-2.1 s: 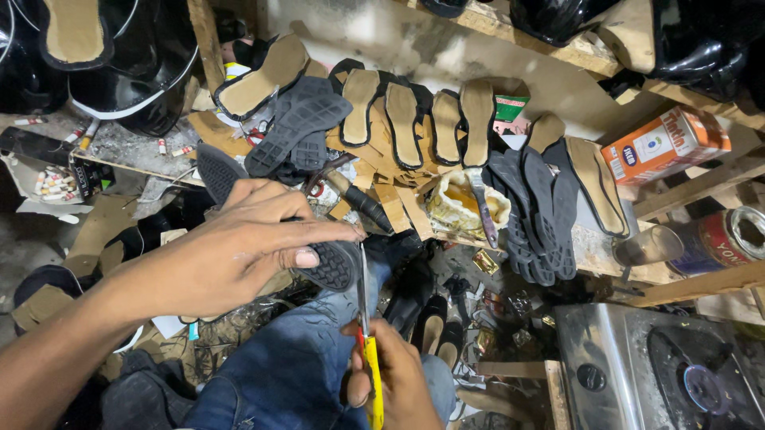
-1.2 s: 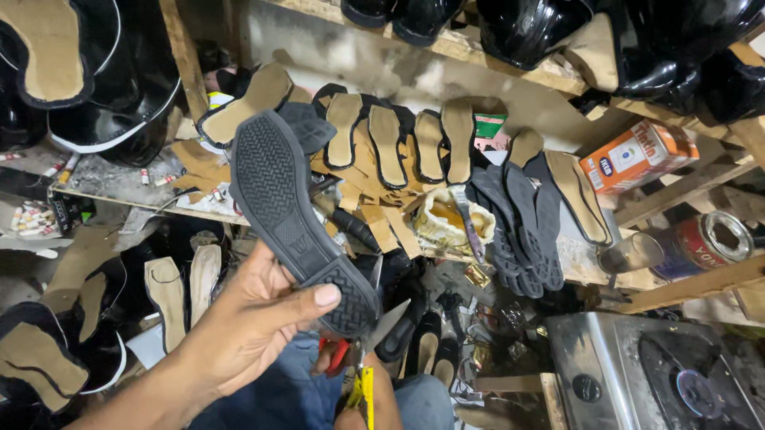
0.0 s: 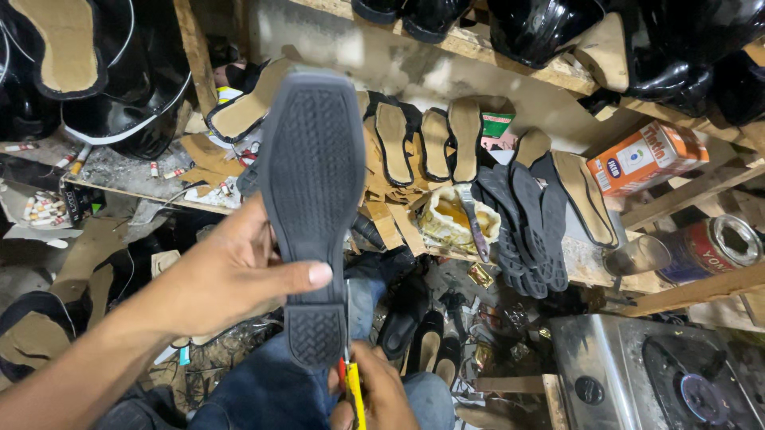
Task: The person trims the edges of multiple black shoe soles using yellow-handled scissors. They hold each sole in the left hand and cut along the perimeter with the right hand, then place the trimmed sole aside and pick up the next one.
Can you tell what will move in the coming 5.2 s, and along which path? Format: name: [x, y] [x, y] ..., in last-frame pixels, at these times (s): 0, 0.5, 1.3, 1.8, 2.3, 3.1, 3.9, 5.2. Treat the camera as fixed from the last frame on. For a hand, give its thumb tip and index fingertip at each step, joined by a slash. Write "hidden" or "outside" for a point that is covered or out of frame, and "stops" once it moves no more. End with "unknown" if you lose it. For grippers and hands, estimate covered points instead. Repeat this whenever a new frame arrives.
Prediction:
yellow and red handled scissors: [349, 361] [369, 365] [380, 306] [378, 335] [402, 358] [556, 274] [404, 338] [371, 356]
black rubber shoe sole: [313, 221] [329, 258] [342, 300] [334, 309] [327, 273] [557, 213] stops
black rubber shoe sole: [285, 151] [285, 151] [285, 151] [285, 151] [285, 151] [283, 137] [328, 251] [340, 305]
left hand: [319, 273]/[332, 198] [339, 295]/[344, 242] [345, 314]/[350, 249] [340, 329]/[354, 262] [330, 266]/[301, 202] [248, 193]/[242, 159] [317, 243]/[332, 224] [343, 292]/[341, 209]
right hand: [328, 398]/[335, 360] [350, 395]/[340, 345] [350, 358]/[339, 333] [357, 365]/[351, 336] [334, 393]/[392, 329] [567, 254]/[536, 254] [353, 363]/[365, 326] [362, 403]/[344, 348]

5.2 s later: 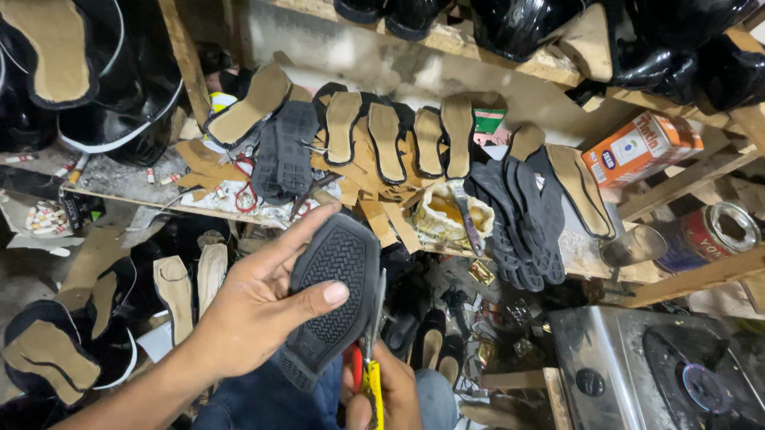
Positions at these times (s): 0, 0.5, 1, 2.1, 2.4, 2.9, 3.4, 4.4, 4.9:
yellow and red handled scissors: [369, 352] [373, 354] [373, 346] [368, 352] [362, 350] [360, 349] [367, 362] [356, 368] [364, 360]
black rubber shoe sole: [329, 299] [323, 307] [308, 294] [305, 247] [303, 263] [294, 257] [287, 215] [288, 185] [310, 219]
left hand: [337, 289]/[334, 208] [334, 297]/[350, 230] [323, 303]/[346, 251] [321, 283]/[309, 224] [323, 285]/[318, 237] [315, 279]/[307, 237] [326, 286]/[302, 200] [320, 293]/[322, 216] [318, 308]/[335, 224]
right hand: [360, 399]/[343, 346] [360, 401]/[353, 339] [358, 363]/[352, 347] [356, 337]/[327, 331] [355, 378]/[332, 337] [340, 402]/[333, 335] [326, 352]/[322, 348] [340, 396]/[335, 357] [358, 385]/[360, 344]

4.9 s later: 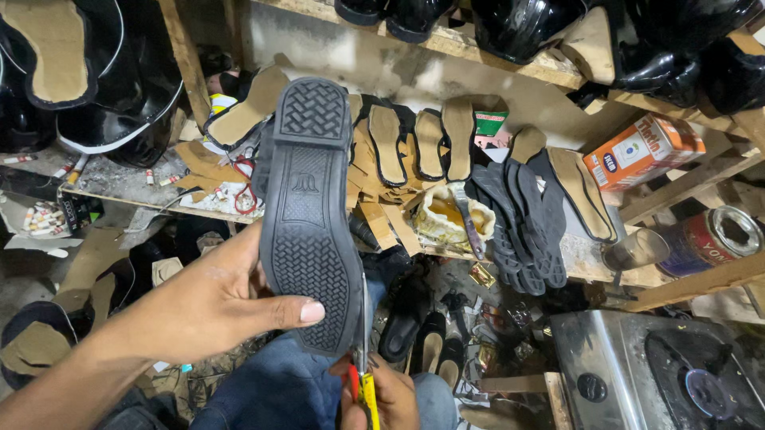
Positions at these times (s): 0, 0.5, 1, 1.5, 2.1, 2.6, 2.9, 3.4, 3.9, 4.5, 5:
yellow and red handled scissors: [363, 364] [355, 365] [364, 367] [368, 366] [376, 353] [360, 362] [374, 356] [371, 362] [361, 365] [363, 361] [371, 350]
black rubber shoe sole: [308, 221] [324, 254] [323, 302] [332, 307] [335, 338] [311, 345] [321, 348] [310, 329] [297, 283] [291, 276] [300, 187]
left hand: [317, 312]/[334, 227] [321, 301]/[337, 227] [323, 293]/[338, 238] [331, 286]/[342, 245] [342, 322]/[357, 274] [323, 296]/[341, 250] [332, 330]/[360, 287] [324, 325]/[352, 272] [303, 299]/[337, 247] [295, 304]/[343, 262] [229, 188]/[207, 135]
right hand: [356, 389]/[359, 348] [335, 402]/[338, 371] [345, 390]/[348, 347] [342, 375]/[343, 342] [353, 370]/[351, 338] [360, 429]/[337, 365] [365, 418]/[346, 366] outside/[340, 354] [340, 388]/[341, 355] [368, 368]/[342, 365] [351, 376]/[352, 354]

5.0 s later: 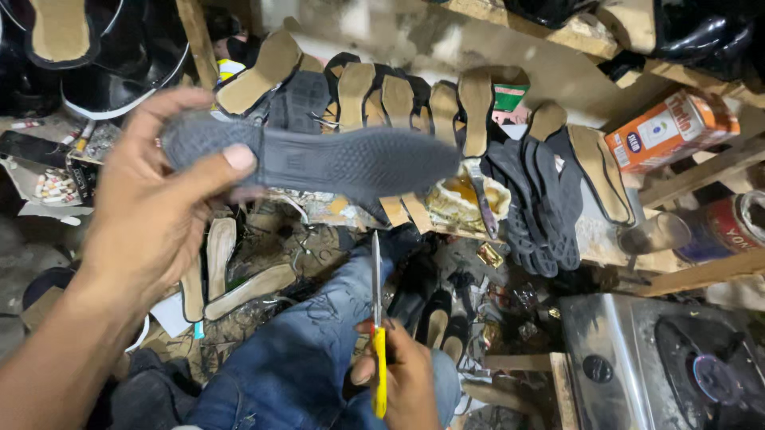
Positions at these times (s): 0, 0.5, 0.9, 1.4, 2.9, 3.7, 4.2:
yellow and red handled scissors: [378, 325] [368, 337] [365, 343] [359, 345] [377, 330] [396, 347] [620, 326]
black rubber shoe sole: [311, 159] [309, 194] [311, 177] [321, 174] [336, 274] [327, 254] [561, 258]
left hand: [238, 158]/[216, 102] [333, 266]/[334, 183] [324, 256]/[333, 178] [328, 271]/[352, 194] [341, 296]/[356, 246] [329, 272]/[313, 191] [309, 227]/[324, 211]
right hand: [358, 349]/[359, 328] [376, 411]/[340, 318] [361, 361]/[338, 342] [345, 399]/[345, 335] [358, 382]/[342, 319] [323, 388]/[371, 325] [557, 317]/[572, 289]

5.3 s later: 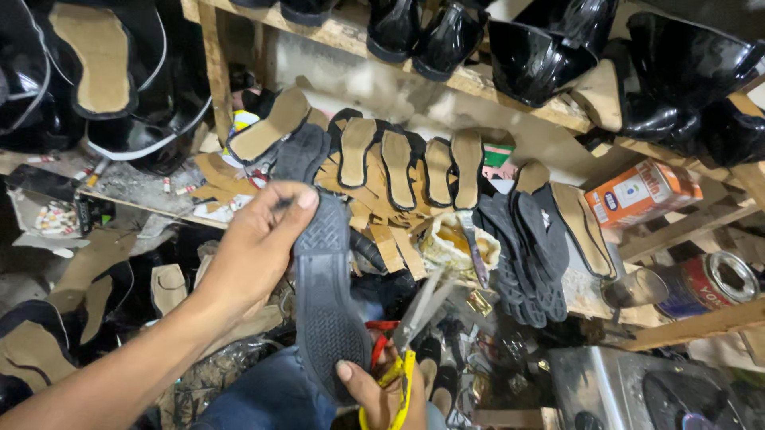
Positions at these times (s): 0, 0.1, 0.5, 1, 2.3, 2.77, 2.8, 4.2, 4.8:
yellow and red handled scissors: [400, 343] [415, 348] [370, 380] [353, 399] [364, 392] [355, 395] [356, 393] [376, 382] [363, 390]
black rubber shoe sole: [327, 293] [342, 292] [300, 207] [305, 190] [344, 244] [335, 289] [332, 287] [339, 359] [326, 339]
left hand: [313, 197]/[324, 197] [343, 281]/[347, 255] [312, 275]/[308, 187] [315, 279]/[315, 199] [318, 326]/[349, 244] [326, 305]/[339, 244] [327, 305]/[337, 243] [345, 347]/[355, 296] [320, 321]/[337, 283]
right hand: [350, 369]/[370, 330] [353, 367]/[370, 335] [369, 374]/[336, 367] [357, 390]/[322, 380] outside/[345, 387] outside/[336, 393] outside/[335, 394] [350, 396]/[343, 368] outside/[346, 372]

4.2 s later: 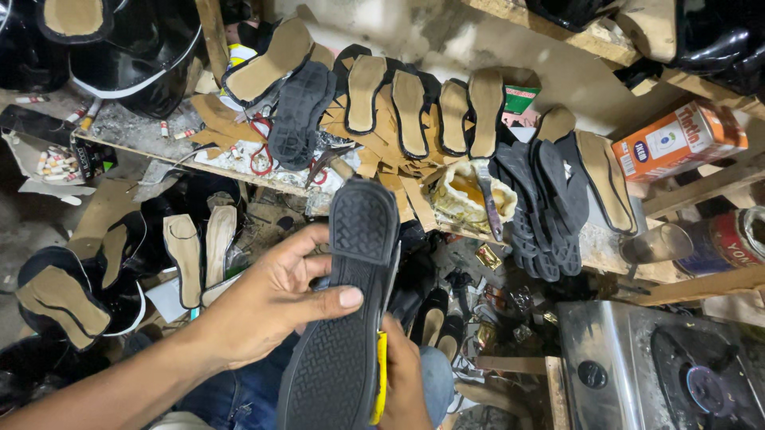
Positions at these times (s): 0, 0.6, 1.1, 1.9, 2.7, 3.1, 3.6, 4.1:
yellow and red handled scissors: [384, 328] [371, 336] [380, 333] [364, 336] [383, 322] [369, 327] [371, 335] [367, 341]
black rubber shoe sole: [344, 308] [330, 288] [322, 286] [290, 242] [321, 138] [323, 203] [318, 177] [321, 140]
left hand: [352, 296]/[363, 246] [327, 270]/[344, 233] [329, 289]/[355, 242] [308, 273]/[350, 244] [246, 149]/[223, 97] [333, 256]/[334, 179] [341, 260]/[348, 179] [328, 256]/[351, 175]
right hand: [358, 341]/[352, 315] [356, 396]/[354, 319] [359, 383]/[353, 323] [352, 366]/[347, 337] [360, 350]/[362, 326] [371, 403]/[341, 312] [374, 404]/[338, 320] [359, 367]/[348, 328]

